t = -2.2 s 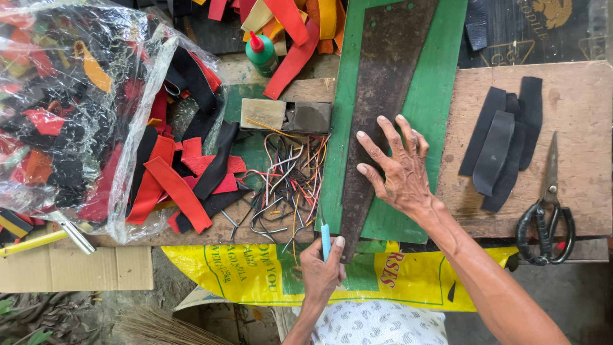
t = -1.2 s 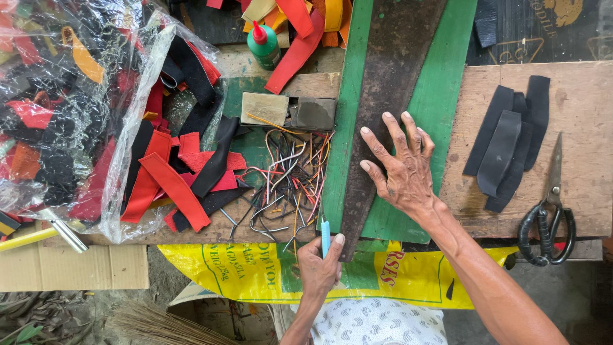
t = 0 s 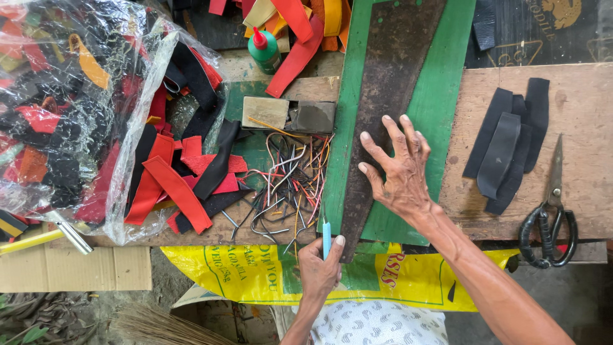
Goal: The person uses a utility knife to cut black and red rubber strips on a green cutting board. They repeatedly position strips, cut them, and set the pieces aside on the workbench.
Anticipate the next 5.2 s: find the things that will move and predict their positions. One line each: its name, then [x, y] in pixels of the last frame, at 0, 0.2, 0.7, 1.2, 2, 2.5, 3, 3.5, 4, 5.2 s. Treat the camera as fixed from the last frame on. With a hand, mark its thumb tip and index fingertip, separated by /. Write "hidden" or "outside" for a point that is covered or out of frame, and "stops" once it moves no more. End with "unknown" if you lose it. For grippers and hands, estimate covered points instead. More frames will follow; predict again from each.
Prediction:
light blue utility knife: [327, 240] [328, 239] [322, 197] [345, 186] [347, 181] [346, 200] [342, 223] [338, 232] [344, 188] [344, 188]
left hand: [341, 236]/[339, 255] [342, 243]/[344, 254] [324, 205]/[326, 191] [344, 190]/[345, 181] [347, 185]/[348, 175] [345, 206]/[347, 193] [341, 233]/[342, 218] [338, 241]/[341, 227] [343, 192]/[342, 181] [343, 194]/[346, 186]
right hand: [363, 168]/[364, 140] [363, 167]/[357, 152] [354, 190]/[354, 162] [359, 200]/[355, 159] stops

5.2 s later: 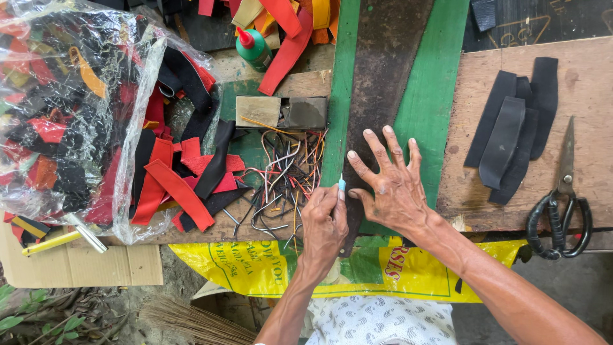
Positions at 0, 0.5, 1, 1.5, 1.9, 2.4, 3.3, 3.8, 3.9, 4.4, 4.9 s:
light blue utility knife: [341, 188] [338, 219] [331, 223] [340, 186] [340, 185] [342, 193] [314, 165] [295, 148] [309, 160] [291, 151] [299, 155]
left hand: [340, 194]/[343, 186] [337, 229]/[338, 215] [330, 229]/[332, 216] [340, 191]/[341, 184] [339, 191]/[340, 183] [342, 198]/[344, 187] [311, 157]/[322, 165] [297, 149]/[309, 164] [304, 153]/[313, 169] [297, 154]/[306, 166] [295, 153]/[302, 168]

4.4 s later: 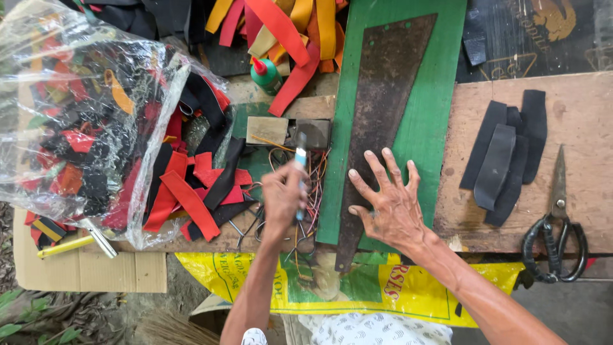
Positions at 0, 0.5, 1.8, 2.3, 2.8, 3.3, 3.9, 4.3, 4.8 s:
light blue utility knife: [300, 169] [306, 172] [312, 167] [294, 156] [306, 164] [323, 192] [342, 201] [341, 200] [343, 207]
left hand: [304, 171]/[313, 183] [303, 170]/[309, 185] [309, 170]/[307, 158] [301, 165]/[300, 156] [305, 174]/[305, 162] [323, 196]/[330, 200] [343, 206]/[347, 198] [342, 205]/[344, 199] [342, 211]/[345, 206]

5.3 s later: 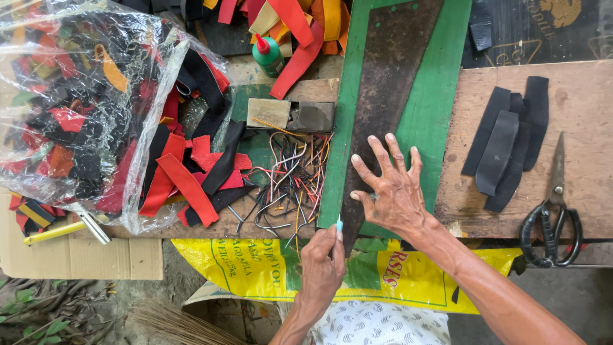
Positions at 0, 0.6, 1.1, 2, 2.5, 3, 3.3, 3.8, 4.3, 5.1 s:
light blue utility knife: [339, 228] [342, 202] [345, 185] [346, 188] [340, 216] [276, 231] [261, 226] [295, 228] [315, 205] [316, 204]
rusty saw blade: [381, 102] [381, 102] [381, 102] [381, 102] [381, 102] [367, 94] [362, 89] [378, 87] [381, 82] [388, 84]
black rubber strip: hidden hidden hidden hidden hidden [355, 174] [376, 168] [396, 172] [475, 191] [480, 157]
left hand: [338, 238]/[341, 230] [339, 210]/[340, 198] [345, 190]/[345, 180] [344, 194]/[347, 191] [338, 221]/[340, 219] [290, 230]/[281, 215] [277, 221]/[267, 208] [307, 224]/[302, 213] [326, 214]/[312, 193] [323, 207]/[311, 186]
right hand: [356, 198]/[354, 161] [357, 198]/[354, 160] [359, 197]/[355, 159] [360, 195]/[356, 157] [357, 196]/[356, 159] [381, 164]/[380, 145] [372, 160]/[358, 149] [394, 180]/[399, 170] [472, 190]/[477, 180] [537, 178]/[546, 167]

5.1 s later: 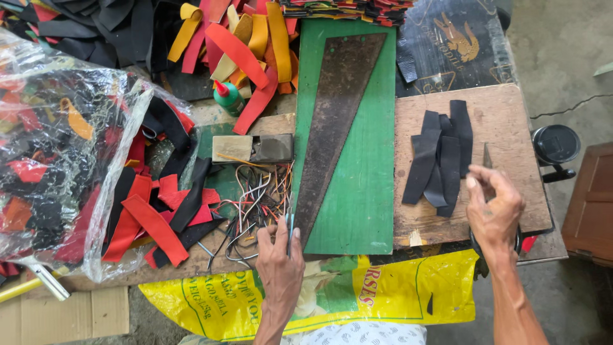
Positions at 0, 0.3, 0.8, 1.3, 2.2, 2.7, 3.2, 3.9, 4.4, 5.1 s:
light blue utility knife: [289, 228] [273, 222] stops
black-handled scissors: [490, 192] [494, 207] [516, 224] [416, 260] [415, 266] [416, 266] [422, 263] [500, 206] [491, 179] [480, 173]
black rubber strip: [420, 167] [420, 167] [421, 168] [400, 248] [402, 251] [402, 251] [408, 249] [418, 168] stops
black rubber strip: [193, 196] [193, 196] [193, 196] [193, 196] [193, 196] [193, 196] [193, 196] [193, 196] [197, 195] [309, 228]
left hand: [296, 231]/[282, 213] [397, 201]/[389, 180] [419, 166]/[413, 146] [407, 232]/[409, 213] [409, 237]/[411, 218] [409, 236]/[412, 214] [420, 233]/[424, 212] [421, 171]/[423, 148] [213, 217]/[197, 206] [314, 221]/[309, 212]
right hand: [469, 180]/[473, 169] [487, 234]/[507, 216] [505, 266]/[503, 242] [399, 282]/[403, 282] [397, 275]/[399, 282] [397, 277]/[400, 279] [405, 277]/[403, 277] [474, 212]/[503, 218] [476, 198]/[490, 190] [354, 219]/[347, 205]

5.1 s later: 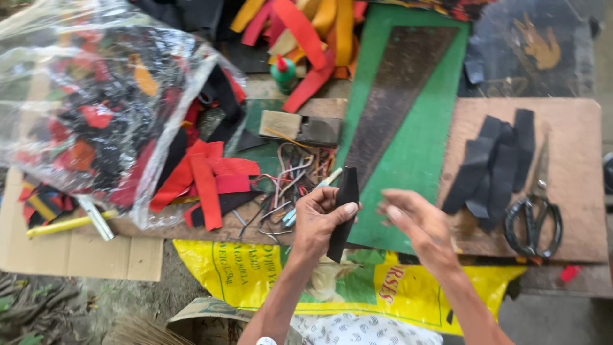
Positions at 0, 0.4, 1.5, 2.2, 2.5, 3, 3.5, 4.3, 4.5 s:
light blue utility knife: [299, 205] [299, 205] [299, 205] [321, 191] [301, 202] [300, 219] [330, 260] [324, 263] [323, 257]
rusty saw blade: [393, 103] [393, 103] [393, 103] [393, 103] [393, 103] [383, 103] [392, 116] [390, 132] [390, 128]
black rubber strip: [344, 213] [366, 220] [373, 193] [373, 193] [374, 194] [373, 196] [353, 178] stops
left hand: [353, 206]/[348, 197] [369, 214]/[369, 209] [352, 223]/[359, 199] [321, 196]/[317, 182] [305, 211]/[302, 199] [323, 224]/[313, 225] [345, 240]/[349, 246] [343, 250]/[347, 252] [342, 243]/[345, 248]
right hand: [393, 212]/[387, 197] [366, 195]/[369, 186] [391, 183]/[383, 175] [368, 209]/[377, 172] [368, 214]/[378, 171] [364, 221]/[378, 172] [368, 202]/[365, 162] [378, 195]/[376, 181] [360, 188]/[362, 161]

